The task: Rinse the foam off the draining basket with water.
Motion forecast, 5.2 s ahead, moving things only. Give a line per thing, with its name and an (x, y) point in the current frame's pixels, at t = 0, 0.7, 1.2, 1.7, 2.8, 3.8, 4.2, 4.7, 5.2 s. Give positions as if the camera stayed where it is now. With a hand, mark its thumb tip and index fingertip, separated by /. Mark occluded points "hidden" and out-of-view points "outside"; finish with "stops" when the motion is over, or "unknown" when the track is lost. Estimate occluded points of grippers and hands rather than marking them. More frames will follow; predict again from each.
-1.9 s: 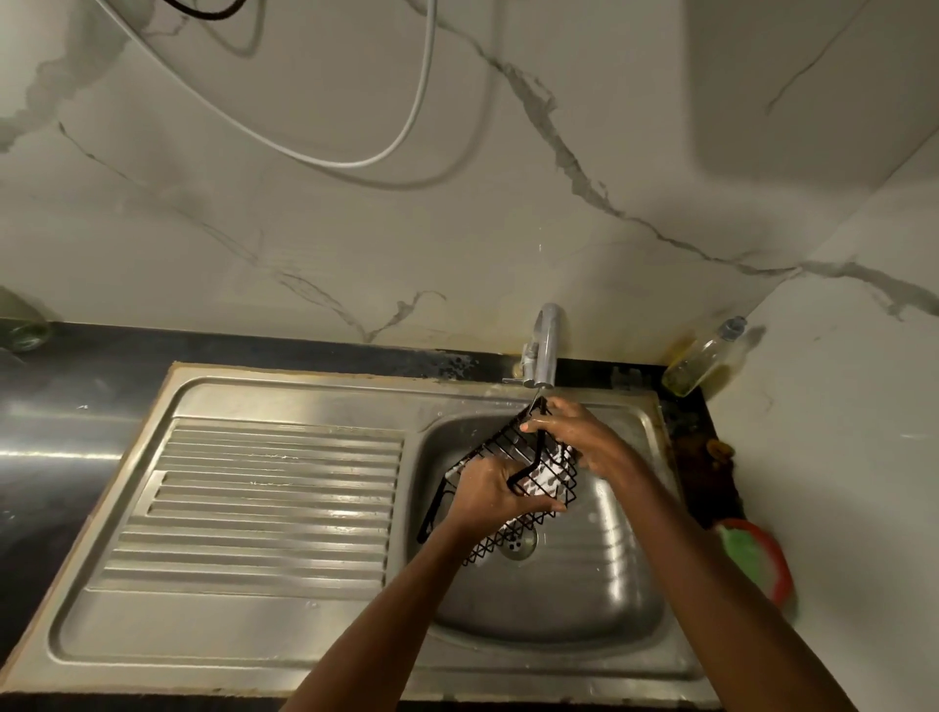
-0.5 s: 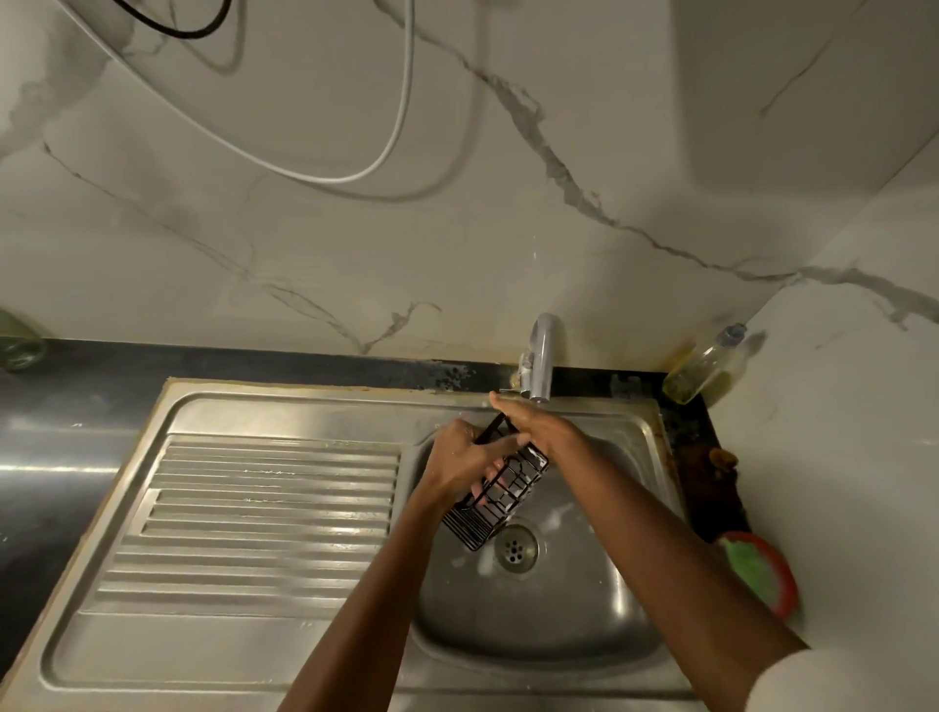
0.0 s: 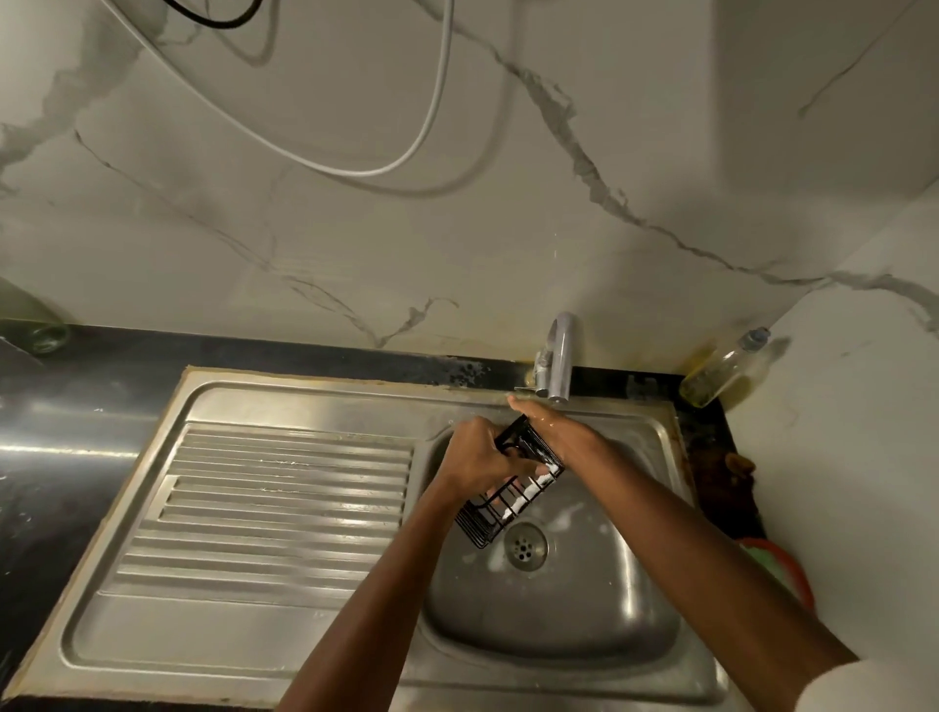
left hand: (543, 470)/(523, 467) (549, 488)/(516, 474) (550, 461)/(507, 460) (535, 450)/(503, 458) (533, 465)/(502, 459) (552, 490)/(515, 477) (542, 480)/(504, 474) (554, 470)/(515, 468) (560, 465)/(533, 467)
right hand: (517, 402)/(511, 416) (506, 420)/(500, 447) (494, 405)/(497, 430) (545, 405)/(535, 393) (548, 408)/(545, 411) (542, 404)/(524, 437) unknown

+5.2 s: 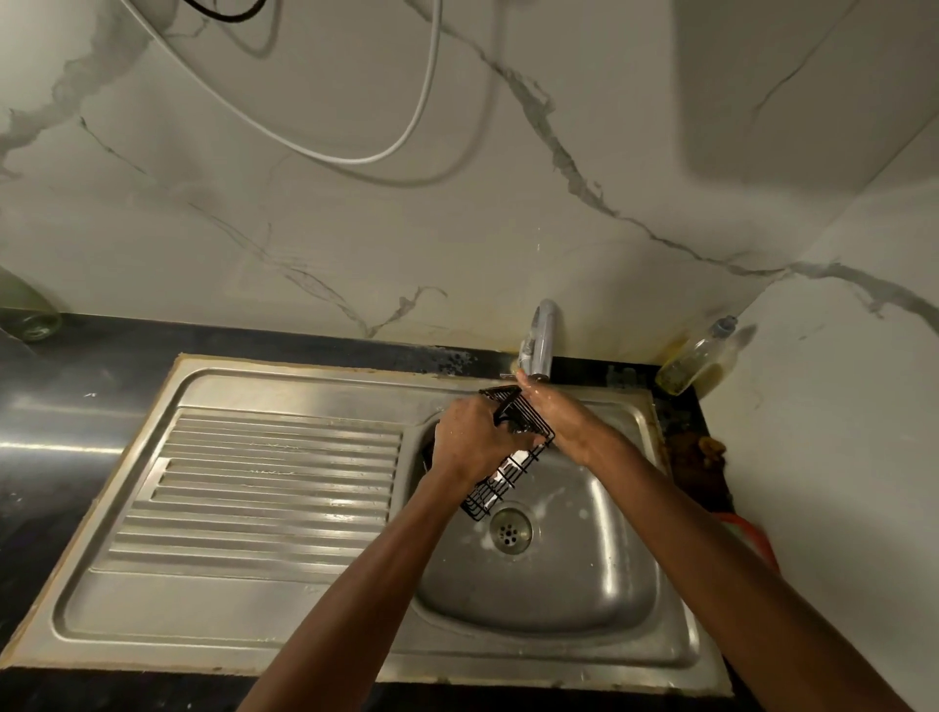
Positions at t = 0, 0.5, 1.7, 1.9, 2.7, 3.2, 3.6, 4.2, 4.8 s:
black wire draining basket: (496, 452) (493, 435) (494, 465) (485, 461) (479, 473) (479, 461) (485, 472) (487, 486) (495, 484)
left hand: (542, 434)/(517, 436) (528, 407)/(500, 417) (525, 440)/(502, 439) (515, 434)/(496, 433) (462, 445)/(440, 483) (464, 468)/(465, 476) (517, 447)/(503, 460) (523, 493)/(496, 488) (532, 478)/(512, 470)
right hand: (516, 370)/(502, 382) (561, 386)/(526, 390) (496, 365)/(525, 378) (502, 367)/(507, 380) (522, 411)/(511, 431) (499, 396)/(502, 381) (501, 395)/(501, 386) (488, 384)/(494, 415) (513, 377)/(505, 387)

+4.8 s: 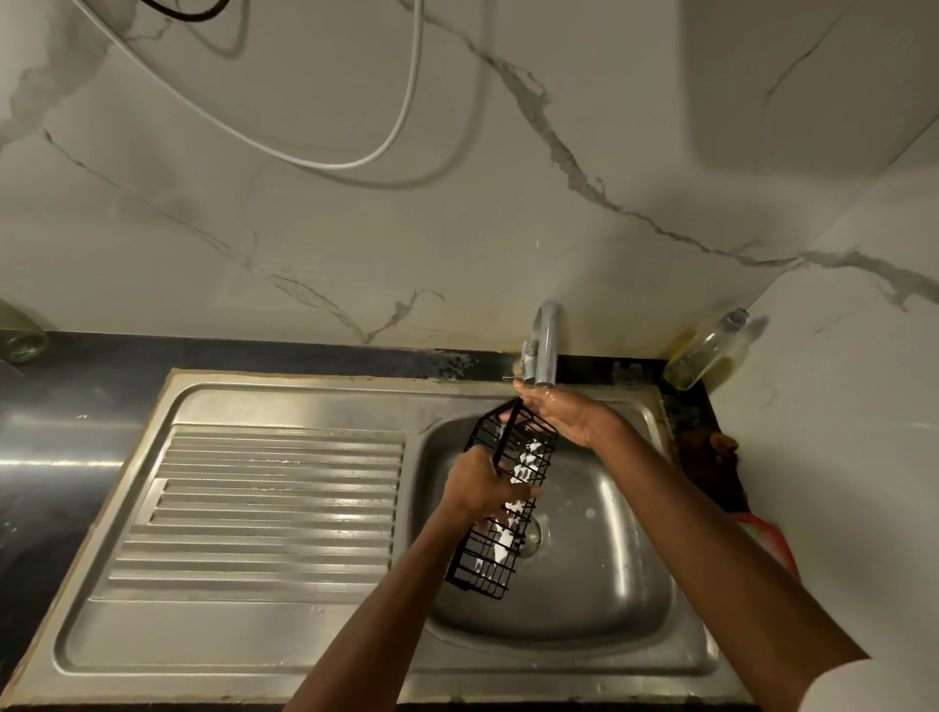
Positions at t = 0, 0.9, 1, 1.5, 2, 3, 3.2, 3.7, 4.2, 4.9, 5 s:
black wire draining basket: (502, 498) (490, 492) (491, 493) (493, 498) (501, 498) (512, 455) (509, 452) (496, 449) (498, 449) (505, 442) (505, 444)
left hand: (540, 491)/(518, 483) (531, 485)/(505, 471) (531, 485)/(507, 476) (537, 491)/(518, 468) (539, 497)/(516, 500) (494, 416)/(516, 450) (492, 415)/(515, 443) (475, 408)/(500, 443) (480, 407)/(505, 445) (481, 397)/(508, 430) (478, 396)/(506, 425)
right hand: (516, 383)/(508, 393) (526, 391)/(520, 397) (520, 384)/(516, 400) (494, 383)/(497, 416) (496, 392)/(503, 427) (553, 396)/(538, 391) (530, 393)/(523, 395) (528, 403)/(520, 397) (548, 401)/(528, 394) (554, 386)/(540, 389) (550, 386)/(538, 386)

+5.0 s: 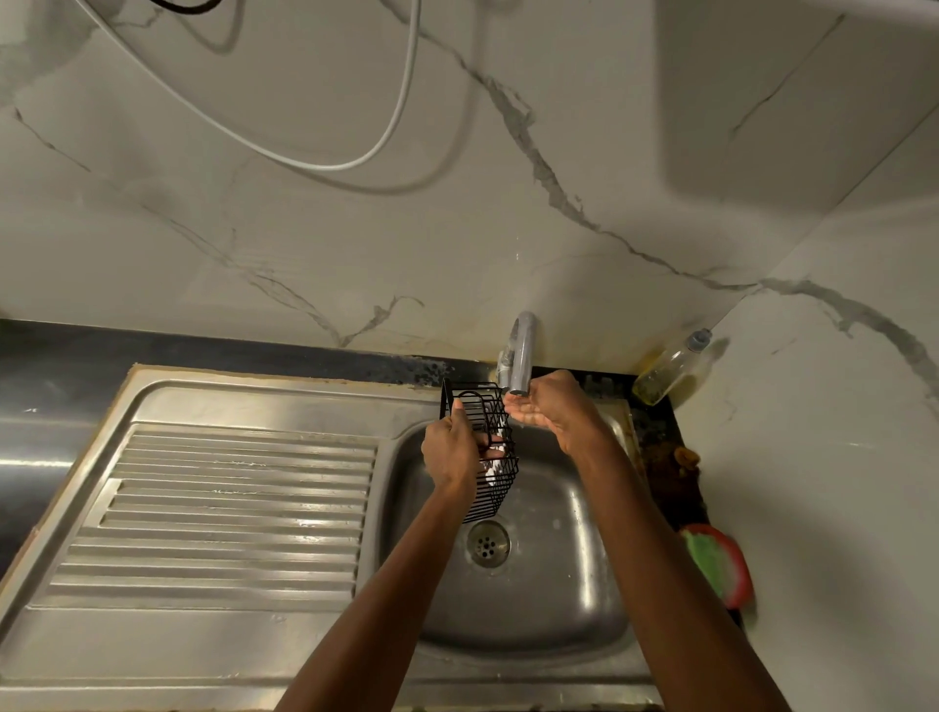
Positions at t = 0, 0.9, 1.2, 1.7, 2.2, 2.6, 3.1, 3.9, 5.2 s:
left hand: (453, 402)/(480, 432) (448, 401)/(480, 420) (444, 398)/(471, 412) (441, 392)/(472, 412) (474, 409)/(478, 425) (493, 418)/(478, 426) (491, 399)/(483, 409) (493, 406)/(482, 419) (491, 407)/(481, 418)
right hand: (524, 395)/(513, 394) (531, 396)/(515, 400) (520, 402)/(508, 398) (498, 399)/(487, 420) (491, 374)/(471, 415) (487, 361)/(492, 394) (482, 355)/(482, 385) (492, 385)/(467, 432) (489, 393)/(471, 440)

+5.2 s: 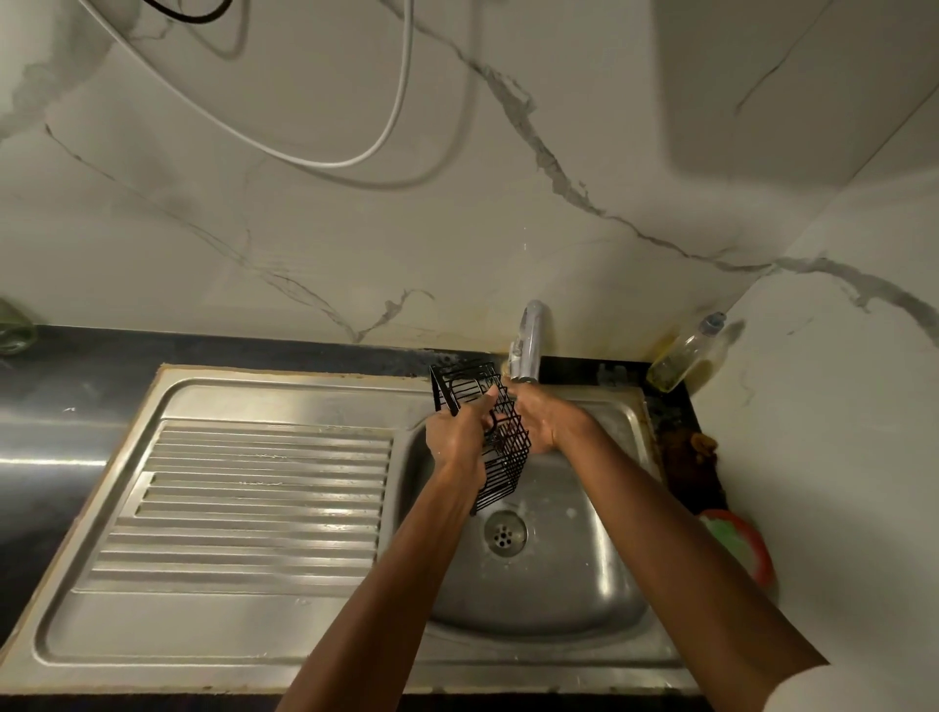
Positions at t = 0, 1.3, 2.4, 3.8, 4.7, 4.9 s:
black wire draining basket: (481, 435) (483, 412) (502, 450) (495, 440) (473, 450) (474, 450)
left hand: (500, 394)/(491, 406) (504, 381)/(499, 403) (431, 416)/(444, 441) (487, 416)/(478, 429) (465, 409)/(461, 421) (459, 409)/(457, 423)
right hand: (499, 382)/(482, 429) (509, 385)/(494, 412) (543, 384)/(560, 416) (528, 377)/(523, 405) (506, 422)/(517, 392) (526, 436)/(536, 430)

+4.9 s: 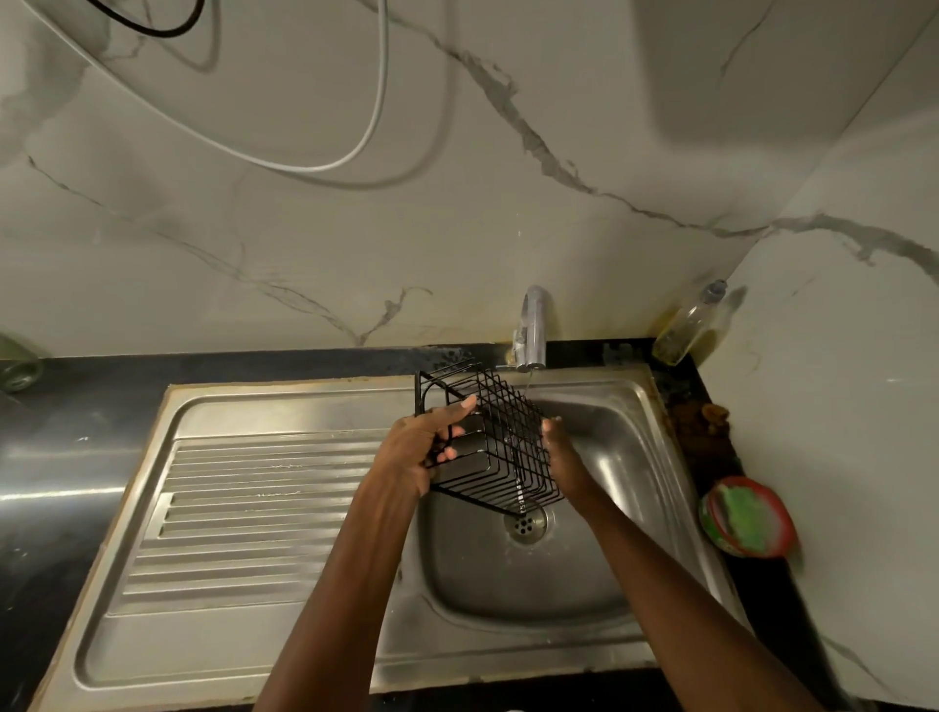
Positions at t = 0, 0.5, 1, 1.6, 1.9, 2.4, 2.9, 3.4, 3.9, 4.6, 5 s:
black wire draining basket: (489, 440) (479, 426) (465, 438) (491, 439) (486, 438) (479, 417) (491, 439) (496, 428) (492, 414) (488, 426) (476, 411)
left hand: (470, 400)/(469, 415) (488, 408)/(468, 421) (486, 412)/(455, 428) (510, 395)/(493, 409) (501, 392)/(486, 407) (483, 379)/(468, 398) (492, 389)/(485, 415) (491, 379)/(474, 405) (500, 364)/(484, 386) (480, 371)/(463, 396) (462, 360)/(458, 376)
right hand: (538, 422)/(548, 415) (527, 385)/(517, 397) unknown

